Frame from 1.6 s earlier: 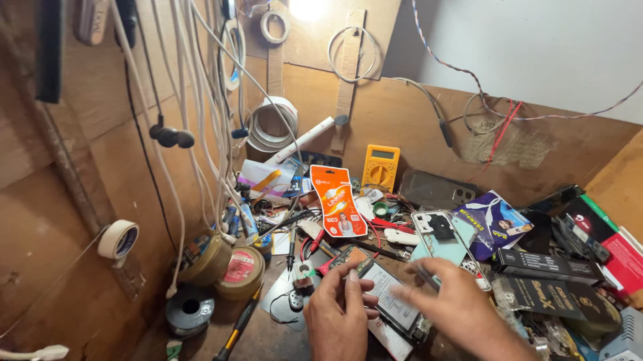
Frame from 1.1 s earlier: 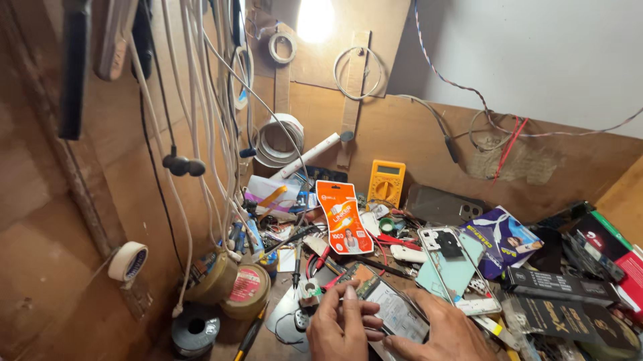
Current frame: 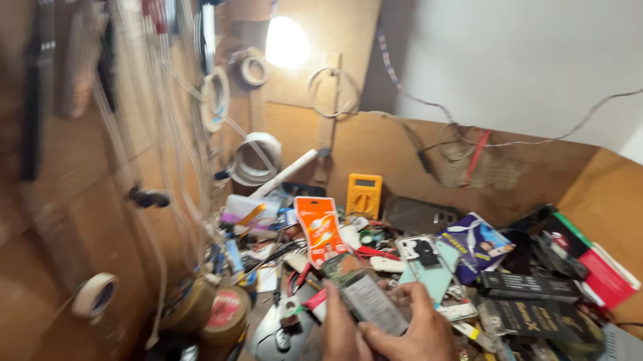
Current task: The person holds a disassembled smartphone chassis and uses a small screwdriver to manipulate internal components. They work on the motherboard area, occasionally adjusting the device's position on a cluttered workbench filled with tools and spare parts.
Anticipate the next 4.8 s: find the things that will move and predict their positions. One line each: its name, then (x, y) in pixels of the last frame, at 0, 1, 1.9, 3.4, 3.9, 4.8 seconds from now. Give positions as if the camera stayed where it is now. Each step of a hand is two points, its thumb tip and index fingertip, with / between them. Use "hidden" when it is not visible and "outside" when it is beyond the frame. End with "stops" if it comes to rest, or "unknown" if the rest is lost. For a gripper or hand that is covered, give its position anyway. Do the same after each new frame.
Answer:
opened smartphone chassis with exposed battery: (368, 299) (352, 295) stops
thin metal tweezers: (419, 320) (418, 334) (419, 337) (415, 341) (414, 340) (427, 332)
left hand: (326, 282)/(367, 273) (308, 271)/(345, 259) (306, 274)/(346, 263) stops
right hand: (366, 325)/(400, 290) (409, 328)/(412, 322) (417, 325)/(425, 330) (406, 330)/(412, 335) (404, 331)/(409, 333) (422, 327)/(428, 329)

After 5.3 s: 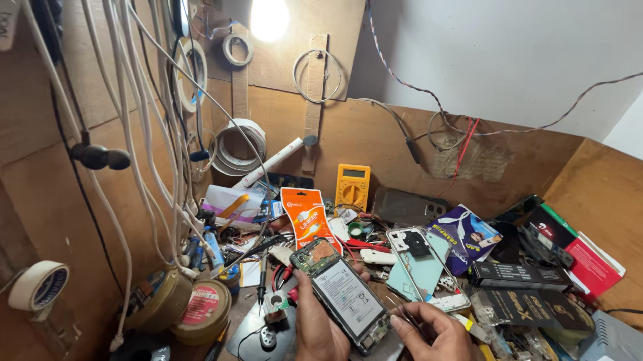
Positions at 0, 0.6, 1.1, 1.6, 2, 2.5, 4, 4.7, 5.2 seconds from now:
opened smartphone chassis with exposed battery: (342, 294) (345, 293) (345, 293) (343, 292) (345, 293) (345, 292) (344, 263) stops
thin metal tweezers: (411, 319) (410, 318) (409, 316) (407, 315) (407, 316) (413, 314) (397, 290) (394, 289) (391, 291)
left hand: (295, 269)/(342, 259) (298, 269)/(345, 258) (297, 269)/(343, 257) (297, 269)/(345, 258) (299, 268)/(346, 259) (297, 269)/(345, 259) (307, 235)/(351, 233) stops
right hand: (395, 319)/(396, 316) (390, 319)/(395, 318) (397, 319)/(401, 321) (391, 318)/(397, 318) (390, 317)/(396, 314) (398, 315)/(402, 317) (384, 297)/(389, 298) (379, 291)/(379, 293) (373, 292)/(378, 292)

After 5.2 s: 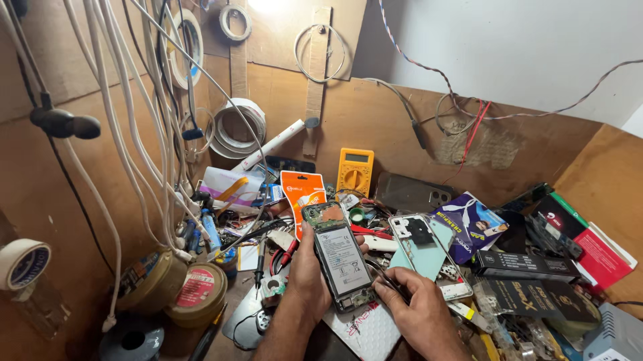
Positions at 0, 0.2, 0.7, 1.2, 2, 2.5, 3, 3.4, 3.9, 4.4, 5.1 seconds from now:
thin metal tweezers: (393, 284) (393, 283) (392, 285) (390, 288) (397, 283) (391, 286) (388, 287) (386, 284) (391, 286) (388, 288) (389, 296)
right hand: (374, 285)/(379, 285) (375, 285)/(381, 290) (374, 290)/(379, 288) (371, 293)/(378, 285) (379, 282)/(380, 283) (379, 291)/(379, 285) (371, 295)/(375, 287) (372, 291)/(378, 285) (376, 293)/(377, 287) (377, 296)/(380, 293) (373, 301)/(374, 292)

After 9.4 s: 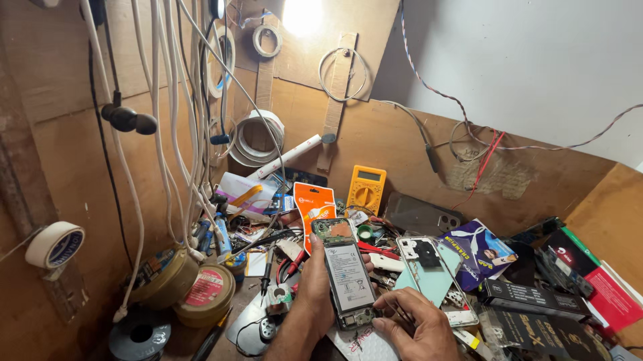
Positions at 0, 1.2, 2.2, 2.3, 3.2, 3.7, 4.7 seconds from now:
opened smartphone chassis with exposed battery: (347, 274) (344, 278) (347, 279) (347, 279) (346, 279) (346, 277) (366, 276)
thin metal tweezers: (401, 315) (399, 320) (400, 324) (400, 324) (394, 315) (396, 301) hidden
left hand: (312, 237)/(357, 249) (309, 242)/(351, 247) (312, 240)/(354, 252) (313, 240)/(355, 251) (313, 240)/(355, 252) (311, 239)/(356, 250) (317, 231)/(371, 238)
right hand: (378, 324)/(378, 307) (377, 322)/(378, 312) (375, 324)/(379, 315) (374, 325)/(379, 315) (382, 319)/(383, 314) (357, 316)/(382, 293) (351, 319)/(390, 285)

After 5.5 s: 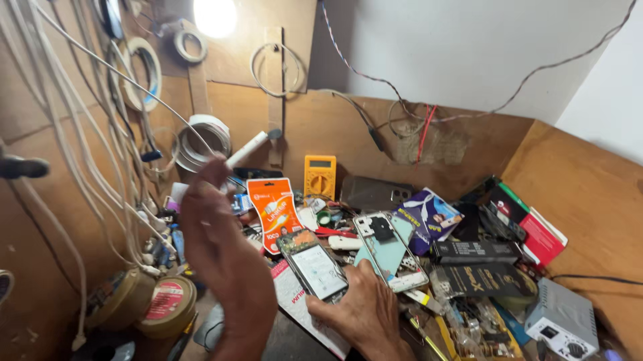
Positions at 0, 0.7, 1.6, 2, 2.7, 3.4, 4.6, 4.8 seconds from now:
opened smartphone chassis with exposed battery: (316, 270) (253, 250) (325, 280) (325, 262) (313, 271) stops
thin metal tweezers: hidden hidden hidden hidden (378, 278) (367, 295) (358, 292) (360, 289)
left hand: (210, 198)/(214, 169) (197, 232)/(221, 214) (277, 245)/(294, 244) (285, 244)/(326, 245) (280, 249)/(326, 248) (278, 251)/(326, 248) (282, 249)/(335, 253) (280, 246)/(336, 252)
right hand: (309, 303)/(343, 282) (240, 281)/(282, 256) (313, 310)/(349, 282) (316, 293)/(352, 267) (370, 267)/(364, 262) (350, 298)/(351, 293) stops

